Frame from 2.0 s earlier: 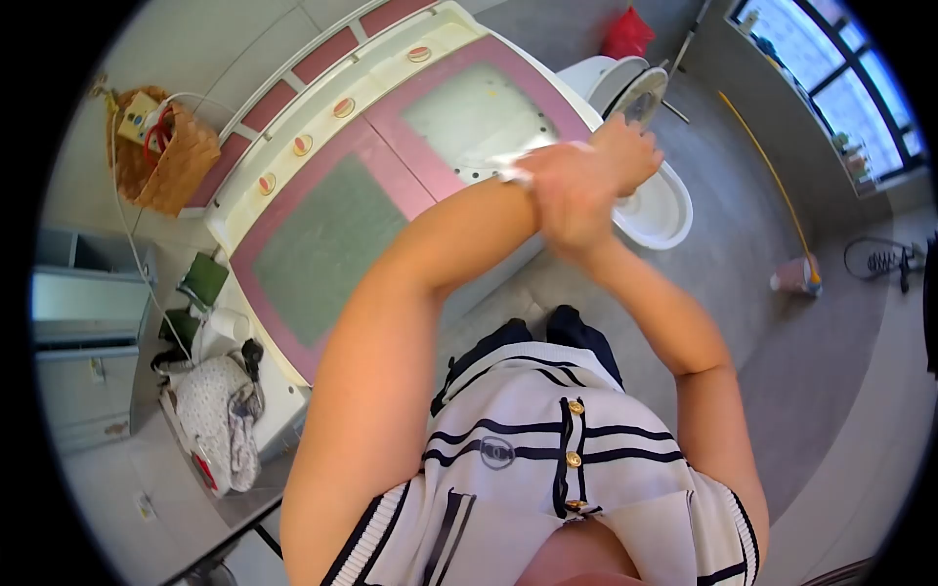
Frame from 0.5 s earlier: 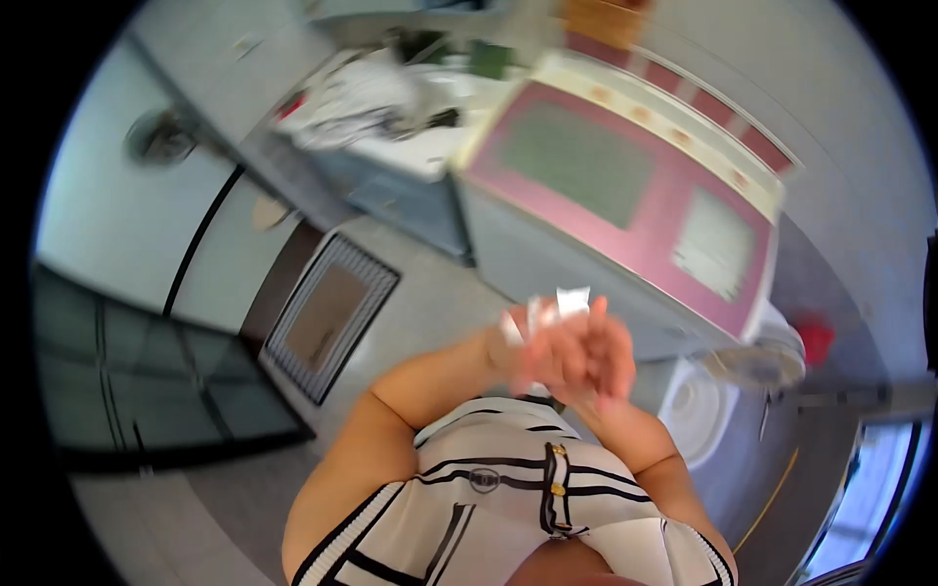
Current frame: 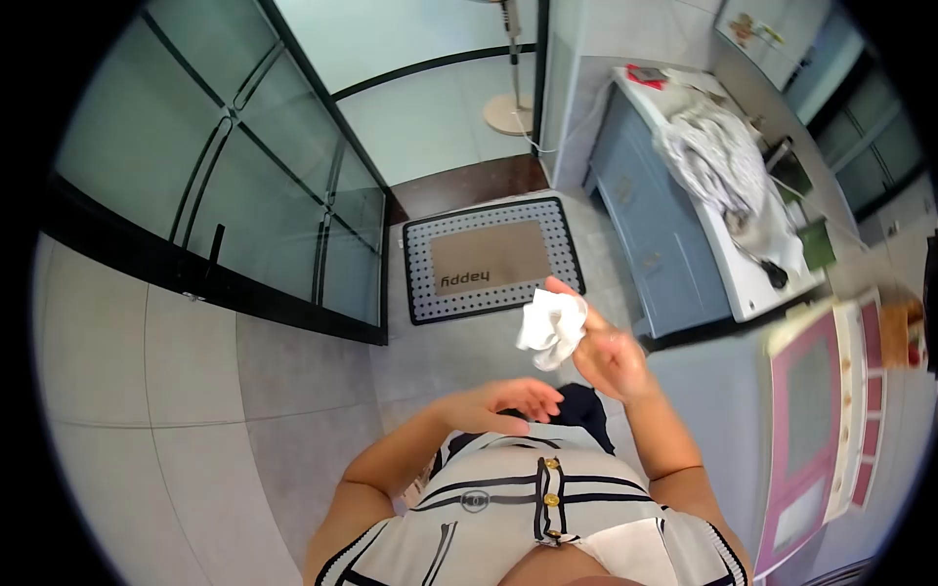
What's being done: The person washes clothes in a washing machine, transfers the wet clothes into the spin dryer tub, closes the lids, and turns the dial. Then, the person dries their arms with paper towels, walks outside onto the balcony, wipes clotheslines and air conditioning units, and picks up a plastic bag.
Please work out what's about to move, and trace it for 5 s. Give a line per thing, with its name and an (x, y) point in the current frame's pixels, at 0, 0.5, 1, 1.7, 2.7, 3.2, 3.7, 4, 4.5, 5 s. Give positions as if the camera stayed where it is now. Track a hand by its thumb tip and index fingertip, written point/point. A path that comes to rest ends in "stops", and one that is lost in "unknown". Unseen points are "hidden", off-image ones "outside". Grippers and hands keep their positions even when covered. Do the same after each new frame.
white paper towel: (551, 327) (397, 44) outside outside outside (597, 2) (658, 44) (704, 8) (720, 7) (719, 8)
dark red-brown door: hidden hidden hidden hidden (693, 5) (693, 5) (693, 5) (693, 5) (693, 5) outside
left hand: (528, 434)/(558, 400) (407, 279)/(407, 281) (363, 196)/(366, 202) (349, 118)/(351, 117) outside outside outside outside outside outside
right hand: (588, 330)/(547, 288) outside outside outside outside (595, 2)/(600, 2) (665, 44)/(669, 49) (707, 6)/(707, 7) (725, 6)/(720, 6) (722, 3)/(719, 3)

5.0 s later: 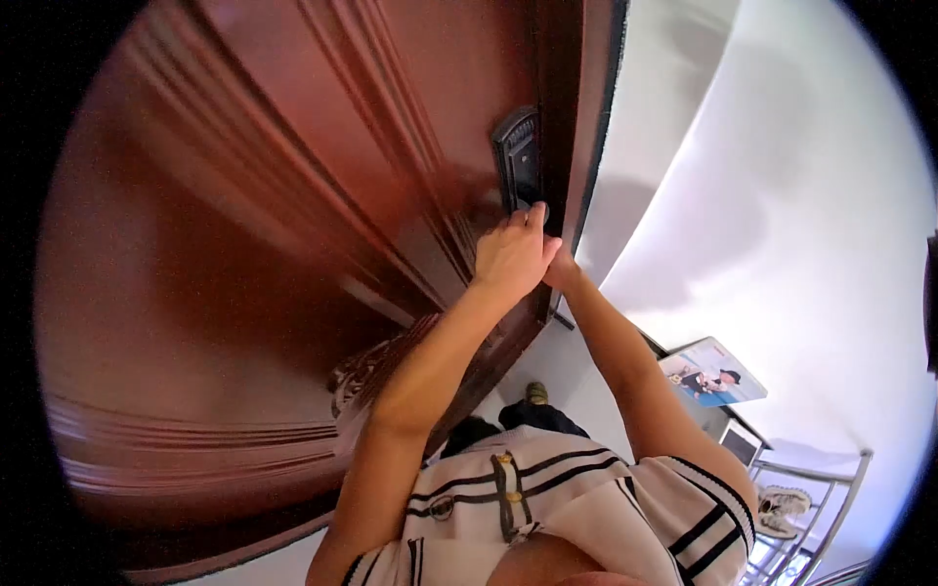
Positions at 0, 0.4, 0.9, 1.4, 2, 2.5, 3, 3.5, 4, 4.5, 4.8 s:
white paper towel: (530, 408) (530, 356) (529, 298) (482, 236) (491, 165) (314, 162) (322, 153) (354, 173) (366, 197) (345, 192) (307, 200)
dark red-brown door: (300, 249) (307, 245) (258, 247) (262, 224) (253, 266) (261, 260) (329, 187) (407, 175) (452, 242) (445, 320) (445, 320)
left hand: (554, 245)/(535, 207) (549, 222)/(541, 194) (434, 155)/(425, 140) (336, 151)/(332, 140) (324, 174)/(314, 170) (312, 175)/(307, 175) (359, 142)/(356, 144) (390, 153)/(384, 147) (491, 172)/(498, 169) (520, 215)/(541, 208) (308, 240)/(299, 252)
right hand: (534, 232)/(524, 238) (542, 249)/(539, 237) (533, 267)/(524, 281) (475, 236)/(480, 235) (490, 160)/(491, 164) (315, 158)/(304, 162) (321, 154)/(312, 160) (351, 173)/(350, 180) (363, 194)/(362, 202) (345, 189)/(343, 193) (308, 198)/(306, 200)

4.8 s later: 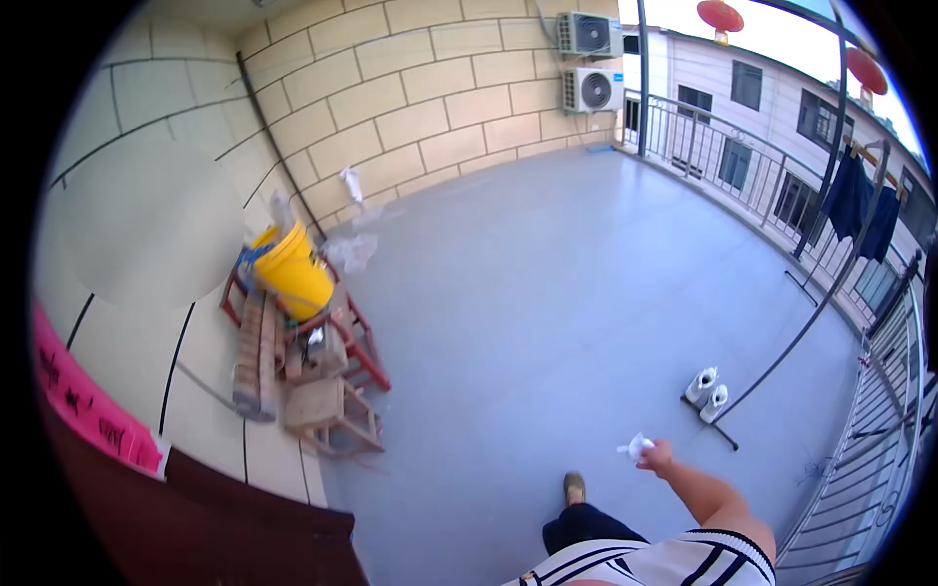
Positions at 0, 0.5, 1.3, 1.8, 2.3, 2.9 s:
white paper towel: (638, 447) (559, 288) (650, 251) (596, 134) (635, 129) (612, 36)
left hand: (443, 511)/(412, 492) (391, 366)/(374, 365) (546, 52)/(542, 44) (537, 15)/(539, 12) (565, 32)/(567, 29) (564, 29)/(566, 25)
right hand: (639, 453)/(641, 443) (565, 286)/(564, 289) (650, 245)/(649, 248) (597, 135)/(600, 135) (634, 124)/(636, 126) (611, 37)/(614, 35)

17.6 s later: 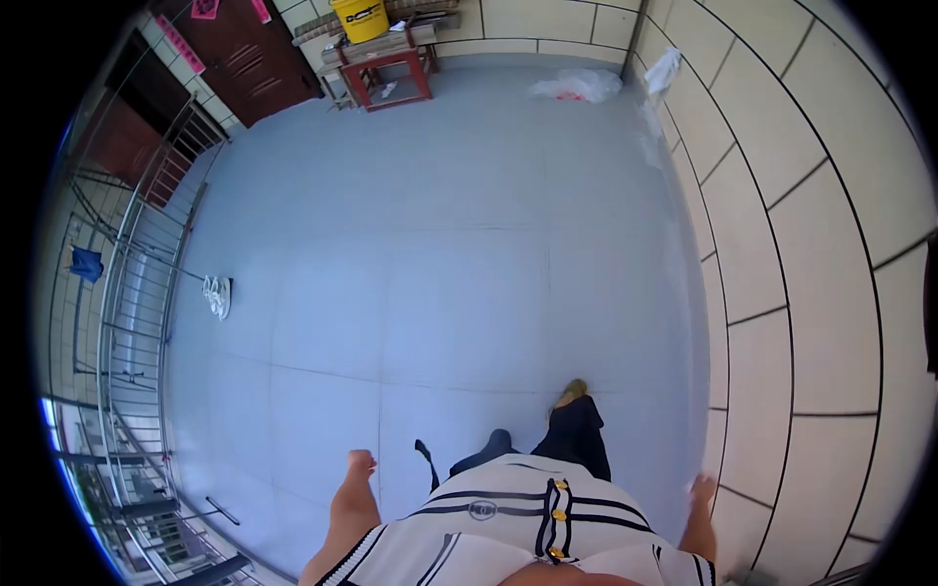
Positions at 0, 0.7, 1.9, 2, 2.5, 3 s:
white paper towel: hidden hidden (399, 14) (396, 19) (394, 23) (399, 55)
crumpled white tissue wad: (399, 26) (399, 26) (399, 26) (399, 26) (398, 24) (401, 58)
left hand: (372, 456)/(375, 455) (440, 246)/(437, 252) (403, 14)/(398, 14) (399, 18)/(395, 18) (398, 27)/(395, 25) (400, 55)/(393, 53)
right hand: (699, 478)/(701, 480) (632, 93)/(636, 93) (506, 33)/(507, 35) (529, 42)/(532, 45) (546, 54)/(546, 56) (567, 65)/(568, 66)

